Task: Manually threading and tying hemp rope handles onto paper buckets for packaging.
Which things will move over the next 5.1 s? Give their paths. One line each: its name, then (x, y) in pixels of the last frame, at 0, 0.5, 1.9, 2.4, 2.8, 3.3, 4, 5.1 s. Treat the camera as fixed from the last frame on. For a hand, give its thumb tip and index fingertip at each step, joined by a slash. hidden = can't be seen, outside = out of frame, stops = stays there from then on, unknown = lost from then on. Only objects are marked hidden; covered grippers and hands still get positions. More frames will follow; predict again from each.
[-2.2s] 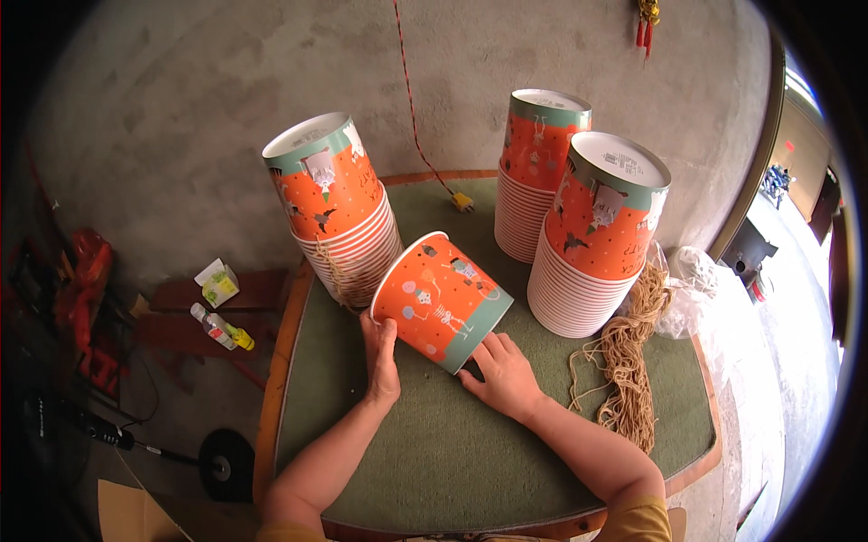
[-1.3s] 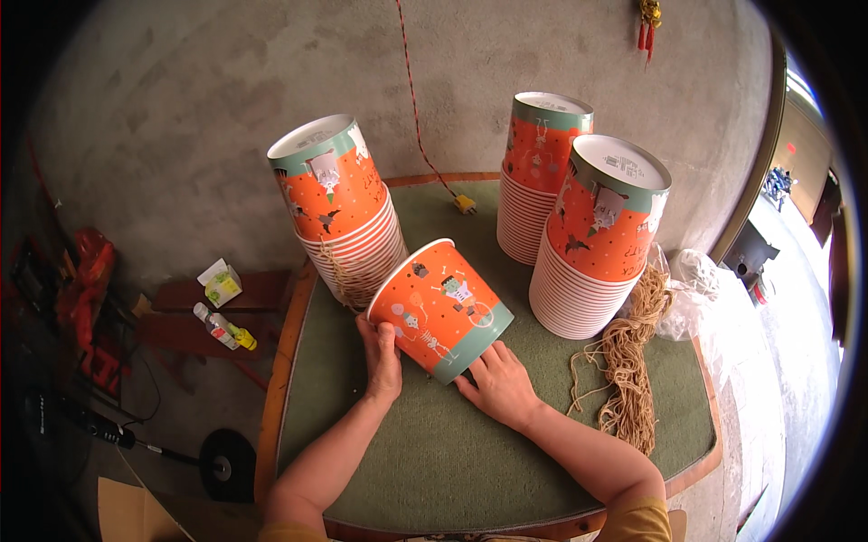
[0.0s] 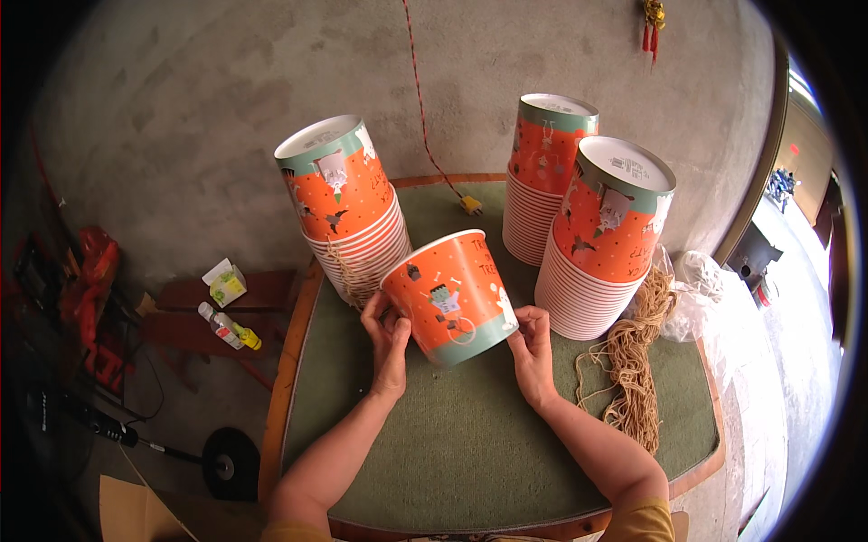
left hand: (400, 320)/(377, 292) (407, 324)/(391, 290) (402, 322)/(416, 301) (401, 317)/(411, 302) (408, 326)/(417, 305) (402, 318)/(405, 293) (403, 323)/(413, 297) (391, 318)/(406, 300)
right hand: (509, 329)/(516, 313) (523, 324)/(514, 321) (499, 337)/(507, 305) (496, 342)/(507, 309) (495, 343)/(503, 316) (502, 331)/(516, 301) (486, 346)/(511, 301) (487, 343)/(508, 304)

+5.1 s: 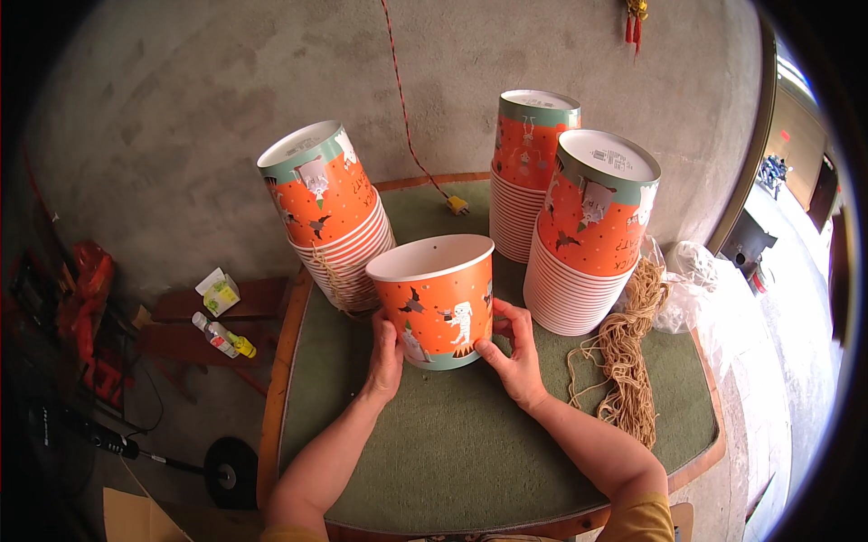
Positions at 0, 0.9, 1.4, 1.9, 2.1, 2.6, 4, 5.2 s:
orange Halloween paper bucket: (435, 302) (436, 300) (429, 302) (444, 322) (452, 324) (437, 301) (442, 296) (451, 298)
left hand: (379, 321)/(394, 302) (380, 320)/(399, 301) (365, 322)/(379, 302) (370, 329)/(383, 308) (378, 335)/(387, 309) (376, 321)/(393, 304) (407, 335)/(391, 300) (411, 341)/(393, 301)
right hand: (475, 342)/(495, 303) (476, 345)/(496, 307) (461, 363)/(486, 308) (465, 362)/(497, 308) (471, 357)/(477, 327) (481, 346)/(500, 298) (496, 328)/(499, 300) (547, 349)/(550, 346)

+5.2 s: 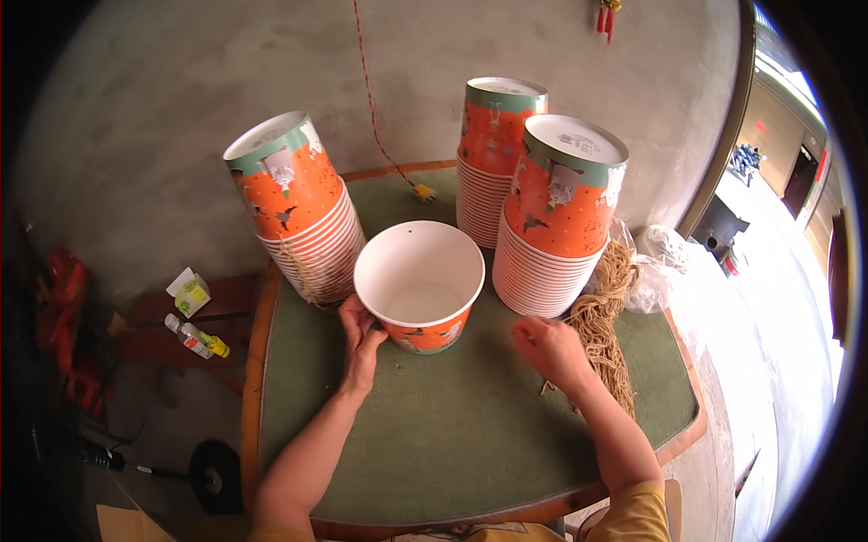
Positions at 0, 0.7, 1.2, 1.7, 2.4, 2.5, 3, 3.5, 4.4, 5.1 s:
orange Halloween paper bucket: (420, 286) (414, 287) (422, 284) (422, 284) (422, 284) (422, 284) (422, 284) (422, 284) (422, 284) (402, 299)
short hemp rope strand: hidden (558, 330) (518, 331) (496, 352) (448, 362) (450, 361) (444, 353) (446, 349) (444, 334) (454, 337)
left hand: (383, 331)/(363, 291) (377, 333)/(359, 293) (369, 341)/(364, 321) (480, 366)/(484, 373) (440, 365)/(441, 368) (440, 363)/(439, 367) (432, 340)/(429, 356) (444, 351)/(437, 373) (422, 337)/(422, 324) (430, 344)/(443, 314)
right hand: (519, 333)/(522, 330) (556, 330)/(560, 328) (518, 306)/(515, 314) (515, 295)/(508, 300) (445, 376)/(447, 357) (449, 372)/(454, 352) (461, 362)/(462, 358) (458, 365)/(457, 353) (460, 342)/(458, 349) (462, 339)/(463, 339)

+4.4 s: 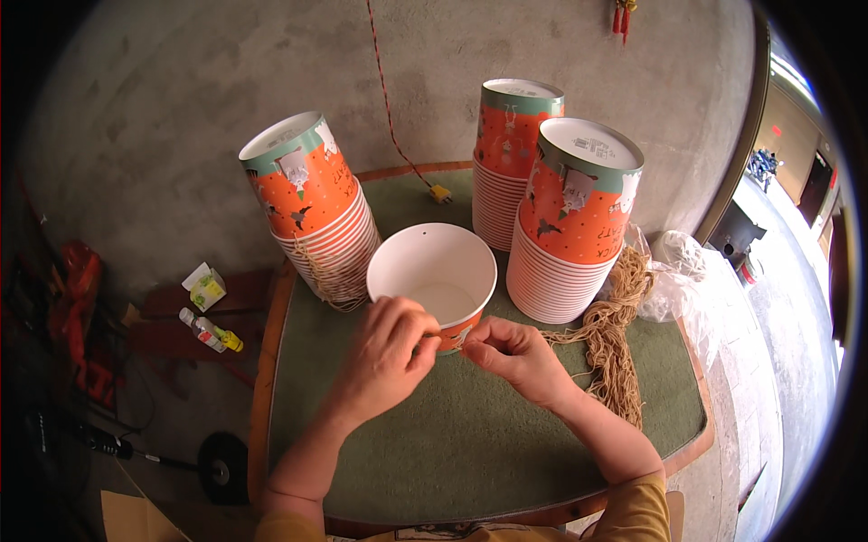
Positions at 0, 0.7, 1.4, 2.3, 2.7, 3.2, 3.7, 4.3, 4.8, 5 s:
orange Halloween paper bucket: (433, 285) (412, 302) (414, 305) (412, 328) (413, 307) (419, 314) (416, 317) (431, 310) stops
short hemp rope strand: (453, 339) (464, 341) (463, 346) (476, 368) (487, 381) (487, 382) (469, 360) stops
left hand: (431, 341)/(431, 328) (439, 347)/(452, 318) (442, 351)/(457, 321) (468, 371)/(459, 364) (450, 344)/(445, 340) (461, 351)/(461, 344) (459, 350)/(459, 352) (469, 360)/(461, 355) stops
right hand: (468, 347)/(466, 354) (471, 344)/(473, 343) (469, 343)/(471, 341) (478, 351)/(486, 374) (472, 347)/(471, 368) (470, 350)/(468, 371) (481, 367)/(491, 372) (481, 356)/(483, 353) (471, 352)/(474, 344) (475, 348)/(472, 338)

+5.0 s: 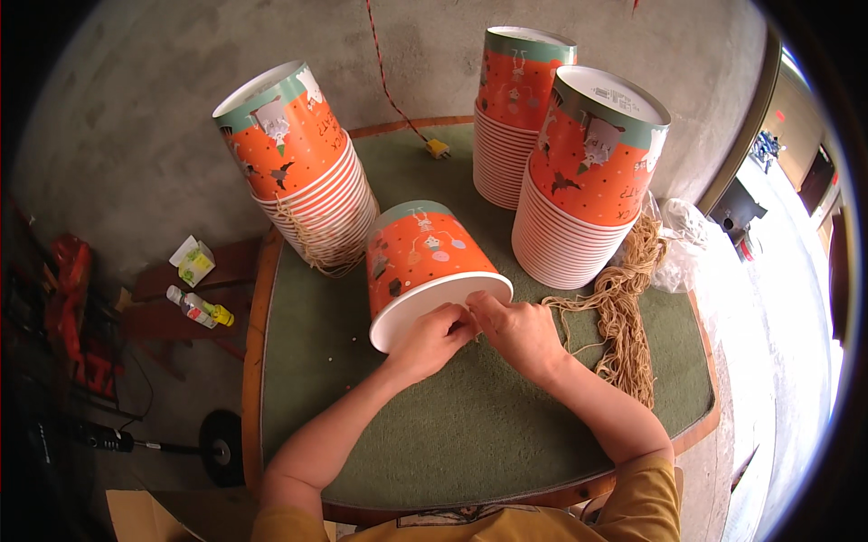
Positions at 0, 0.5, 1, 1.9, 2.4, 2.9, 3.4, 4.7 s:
left hand: (474, 328)/(467, 325) (468, 324)/(470, 320) (466, 325)/(467, 322) (469, 330)/(469, 324) (461, 331)/(466, 314) (463, 322)/(472, 307) (463, 320)/(459, 306) (463, 322)/(458, 322)
right hand: (480, 315)/(476, 303) (482, 340)/(487, 326) (484, 339)/(489, 328) (485, 340)/(482, 333) (482, 338)/(479, 321) (481, 329)/(477, 312) (476, 326)/(474, 312) (477, 338)/(482, 316)

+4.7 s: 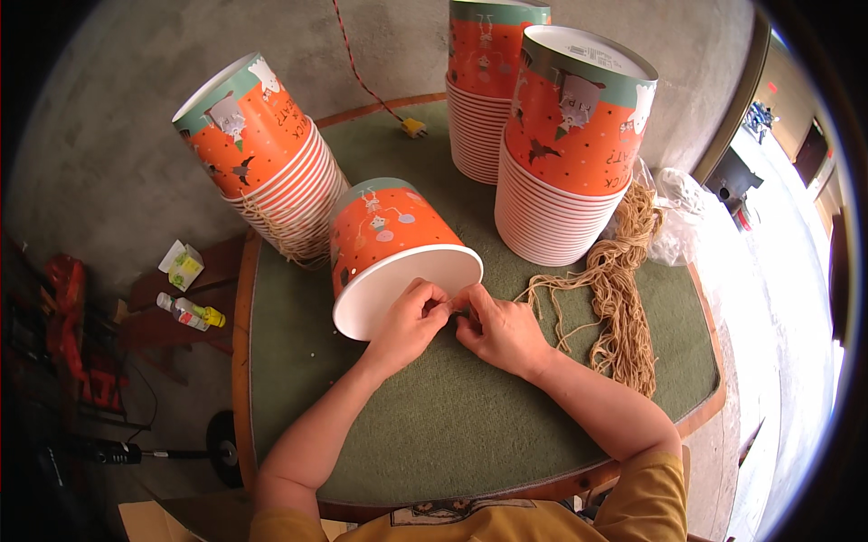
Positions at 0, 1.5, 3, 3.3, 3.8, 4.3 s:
short hemp rope strand: (454, 310) (444, 312) (454, 305) (456, 313) (458, 315) (467, 329)
left hand: (448, 307)/(443, 307) (428, 292)/(429, 292) (449, 302)/(444, 299) (451, 316)/(447, 307) (449, 318)/(443, 313) (455, 314)/(453, 315)
right hand: (464, 323)/(467, 299) (466, 331)/(467, 320) (466, 332)/(469, 320) (467, 325)/(471, 315) (467, 324)/(476, 304) (471, 345)/(479, 324)

